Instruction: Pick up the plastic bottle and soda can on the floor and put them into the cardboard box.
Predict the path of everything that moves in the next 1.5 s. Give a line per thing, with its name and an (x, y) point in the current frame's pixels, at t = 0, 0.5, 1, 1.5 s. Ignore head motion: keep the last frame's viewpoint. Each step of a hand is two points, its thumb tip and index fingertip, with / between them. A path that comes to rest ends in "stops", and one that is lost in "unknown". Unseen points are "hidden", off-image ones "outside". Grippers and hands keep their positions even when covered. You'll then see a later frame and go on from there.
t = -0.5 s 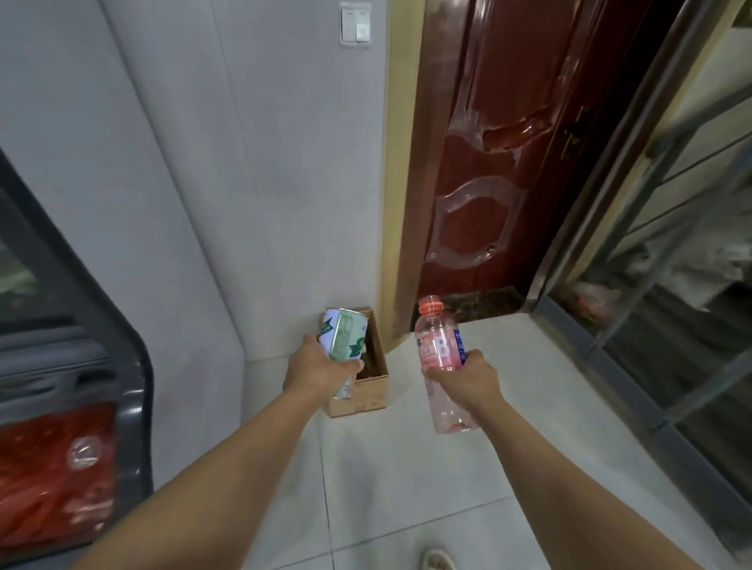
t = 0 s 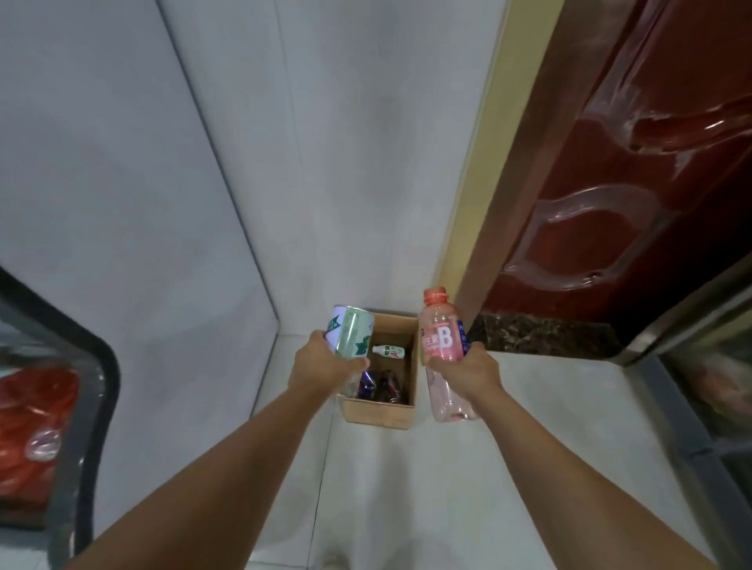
green and white soda can: (349, 341) (354, 304) (368, 346) (370, 380)
pink plastic bottle: (445, 355) (411, 324) (399, 354) (390, 382)
left hand: (366, 361)/(337, 346) (367, 310)/(346, 310) (377, 350)/(362, 349) (378, 384)/(362, 382)
right hand: (426, 356)/(455, 350) (398, 320)/(418, 324) (388, 351)/(403, 355) (383, 379)/(397, 381)

